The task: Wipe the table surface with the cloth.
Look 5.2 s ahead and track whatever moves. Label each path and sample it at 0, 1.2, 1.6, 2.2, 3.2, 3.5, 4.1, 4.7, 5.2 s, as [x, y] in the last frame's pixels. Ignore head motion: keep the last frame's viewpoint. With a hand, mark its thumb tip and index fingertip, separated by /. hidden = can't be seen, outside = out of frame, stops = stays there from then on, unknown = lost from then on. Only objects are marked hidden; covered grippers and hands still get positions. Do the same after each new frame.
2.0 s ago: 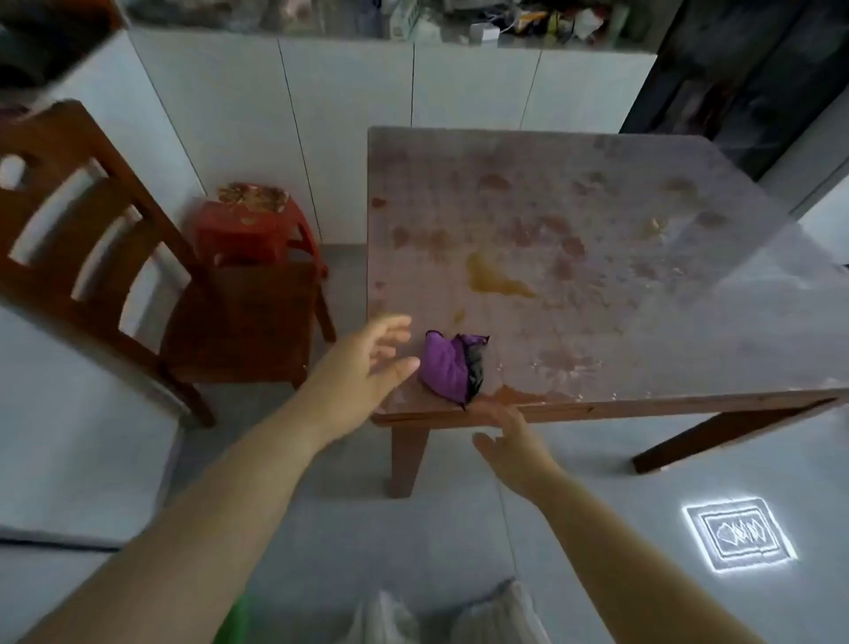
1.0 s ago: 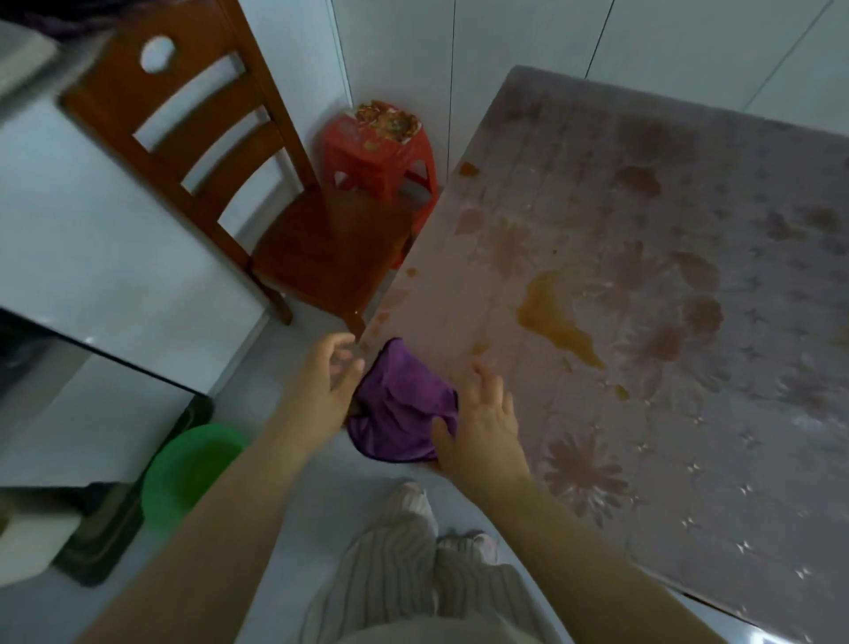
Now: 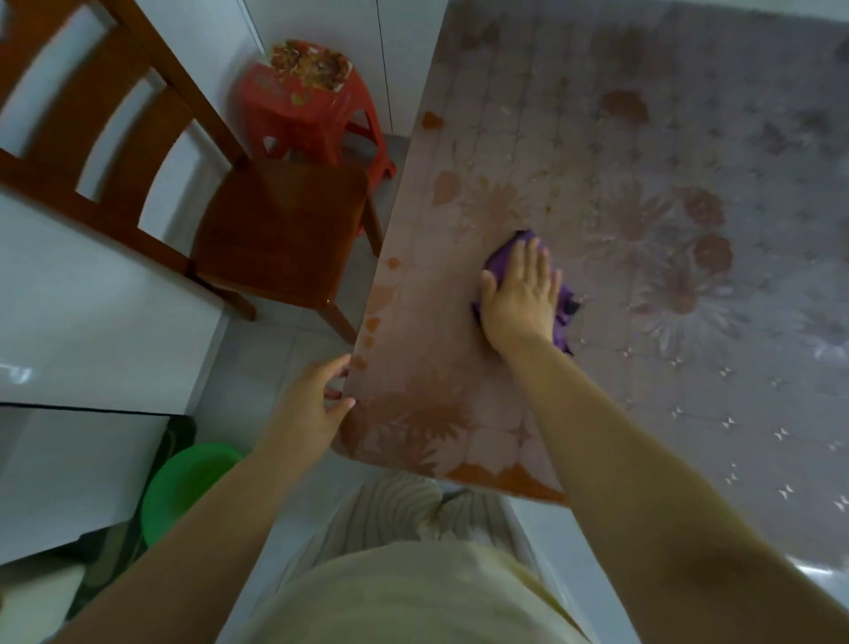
purple cloth with black trim: [527, 285] [562, 379] [375, 369] [622, 410] [756, 489] outside outside outside outside
left hand: [353, 396]/[354, 351] [355, 385]/[355, 358] [339, 370]/[331, 334] [480, 456]/[450, 393] [665, 445]/[636, 384] [631, 401]/[635, 345] [836, 453]/[803, 406] outside outside
right hand: [490, 272]/[527, 241] [545, 380]/[554, 340] [339, 390]/[335, 334] [566, 405]/[586, 356] [690, 493]/[667, 443] outside outside outside outside

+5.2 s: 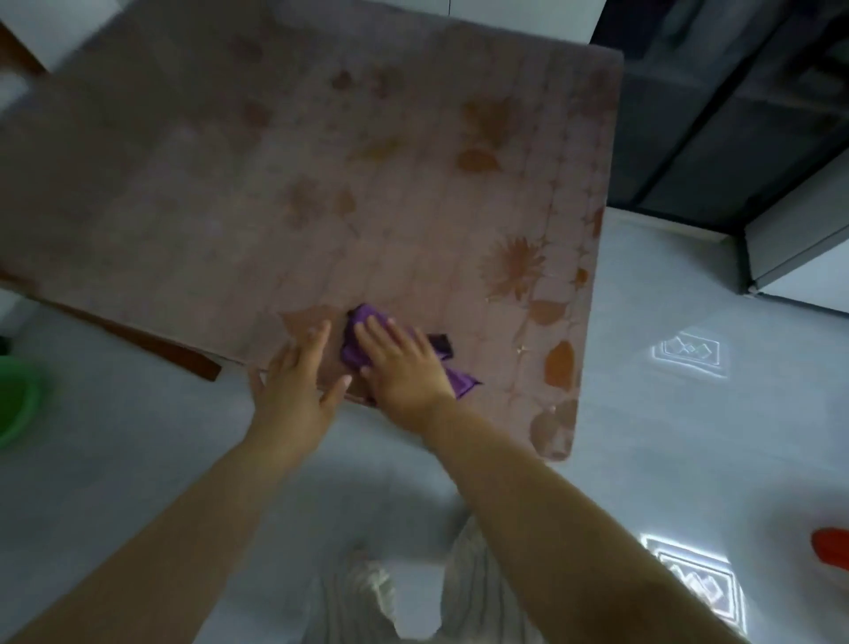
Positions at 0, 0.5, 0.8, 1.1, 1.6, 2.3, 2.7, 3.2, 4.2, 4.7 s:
purple cloth with black trim: [387, 348] [528, 325] [523, 396] [559, 222] [554, 275] [542, 251] [493, 121] [507, 213] [449, 226] [344, 216]
left hand: [347, 368]/[321, 316] [478, 373]/[428, 346] [456, 400]/[402, 390] [474, 386]/[406, 382] [484, 360]/[410, 382] [516, 357]/[470, 379] [552, 349]/[498, 382] [555, 348]/[496, 385] [572, 310]/[465, 358] [568, 308]/[454, 380]
right hand: [367, 366]/[364, 320] [527, 341]/[498, 310] [531, 412]/[488, 393] [557, 231]/[540, 206] [560, 285]/[527, 276] [552, 257]/[518, 262] [490, 128]/[469, 108] [520, 219]/[483, 225] [460, 228]/[453, 224] [349, 229]/[316, 213]

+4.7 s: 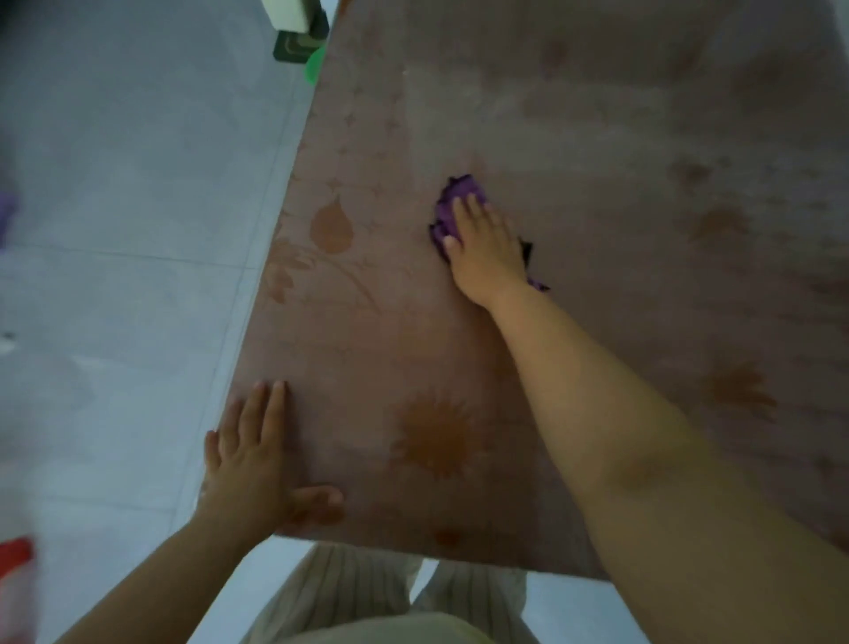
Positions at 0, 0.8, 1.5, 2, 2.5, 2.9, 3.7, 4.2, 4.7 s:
purple cloth with black trim: [468, 226] [606, 258] [520, 459] [730, 397] [612, 512] outside outside [521, 242] [519, 445]
left hand: [352, 508]/[276, 380] [337, 485]/[269, 381] [458, 500]/[426, 419] [476, 503]/[450, 437] [495, 437]/[487, 373] [528, 451]/[512, 384] [581, 464]/[534, 395] [418, 465]/[389, 402] [332, 458]/[304, 393]
right hand: [449, 235]/[462, 198] [597, 265]/[626, 238] [522, 496]/[509, 444] [706, 406]/[731, 361] [614, 531]/[591, 481] outside outside [512, 259]/[518, 215] [520, 463]/[502, 419]

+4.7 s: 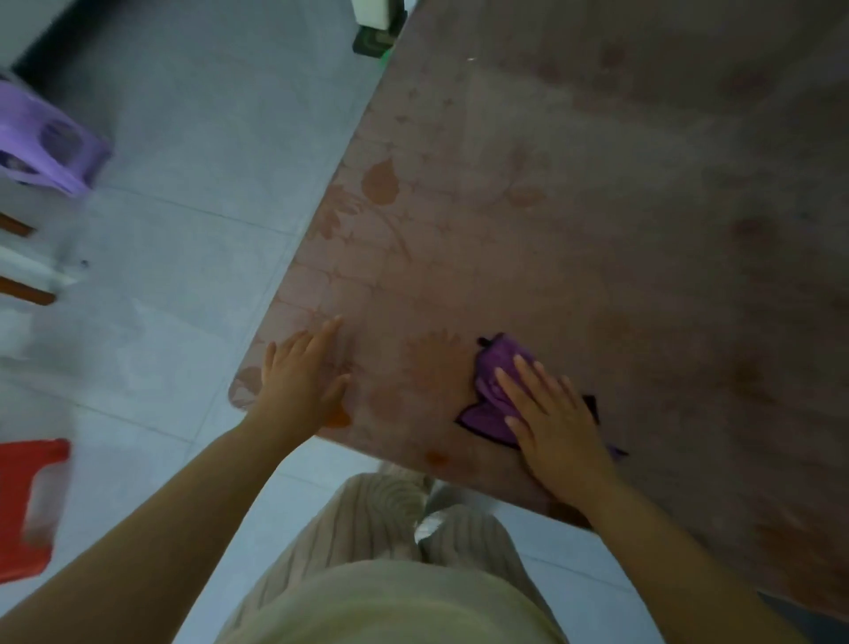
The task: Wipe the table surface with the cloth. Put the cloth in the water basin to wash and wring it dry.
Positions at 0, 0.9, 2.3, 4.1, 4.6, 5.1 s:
purple cloth with black trim: [515, 392] [284, 266] [405, 160] [591, 22] outside outside
left hand: [349, 368]/[335, 309] [80, 360]/[74, 286] [332, 30]/[380, 55] outside outside outside
right hand: [512, 404]/[504, 370] [265, 275]/[281, 239] [386, 161]/[414, 173] [576, 19]/[605, 27] unknown

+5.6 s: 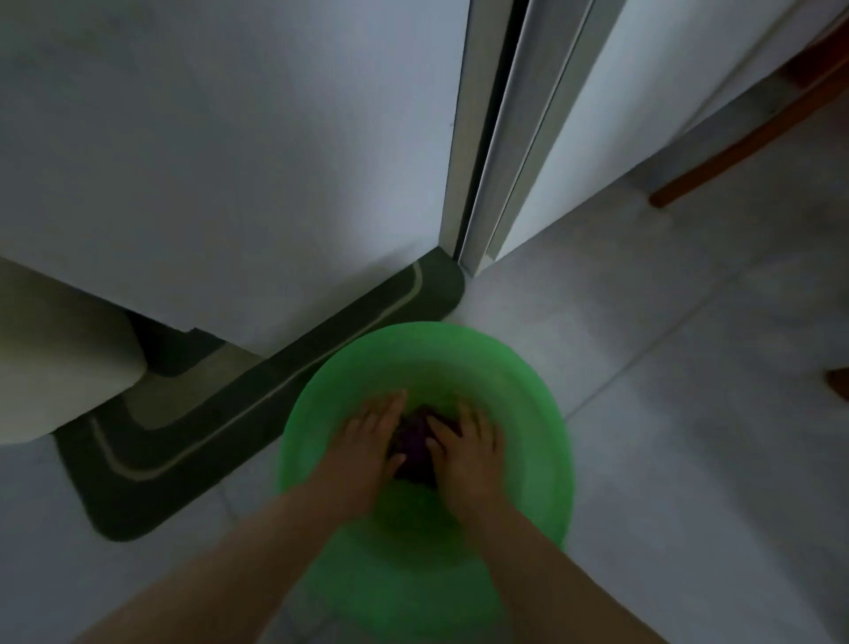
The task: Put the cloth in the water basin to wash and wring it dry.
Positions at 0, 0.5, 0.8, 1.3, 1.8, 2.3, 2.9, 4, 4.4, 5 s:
purple cloth with black trim: [417, 445] [422, 435] [420, 437] [415, 451] [421, 419] [424, 431] [422, 400] [421, 434] [410, 426] [423, 440]
left hand: [407, 448]/[390, 382] [423, 410]/[425, 404] [427, 388]/[446, 402] [412, 456]/[407, 388] [427, 382]/[456, 404] [416, 444]/[414, 404] [415, 371]/[425, 405] [423, 375]/[444, 408] [388, 441]/[394, 390] [425, 378]/[462, 412]
right hand: [418, 454]/[411, 452] [426, 417]/[428, 401] [430, 391]/[420, 409] [428, 443]/[436, 398] [433, 375]/[416, 376] [433, 444]/[437, 411] [414, 379]/[419, 383] [422, 373]/[416, 400] [429, 449]/[424, 416] [434, 378]/[429, 409]

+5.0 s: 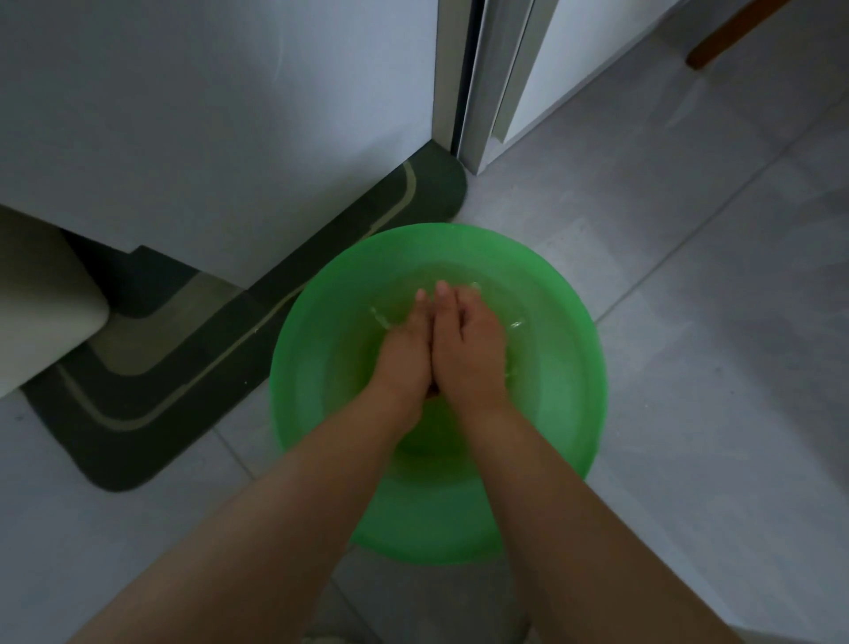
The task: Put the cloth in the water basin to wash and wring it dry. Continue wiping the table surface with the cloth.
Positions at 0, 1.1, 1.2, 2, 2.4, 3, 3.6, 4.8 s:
purple cloth with black trim: [432, 359] [452, 320] [442, 321] [411, 361] [410, 355] hidden hidden hidden
left hand: [429, 289]/[475, 324] [433, 290]/[446, 273] [468, 298]/[458, 285] [451, 289]/[438, 340] [437, 290]/[422, 341] unknown
right hand: [439, 287]/[436, 322] [473, 327]/[459, 335] [462, 332]/[442, 328] [383, 388]/[382, 389] [379, 384]/[372, 396] unknown

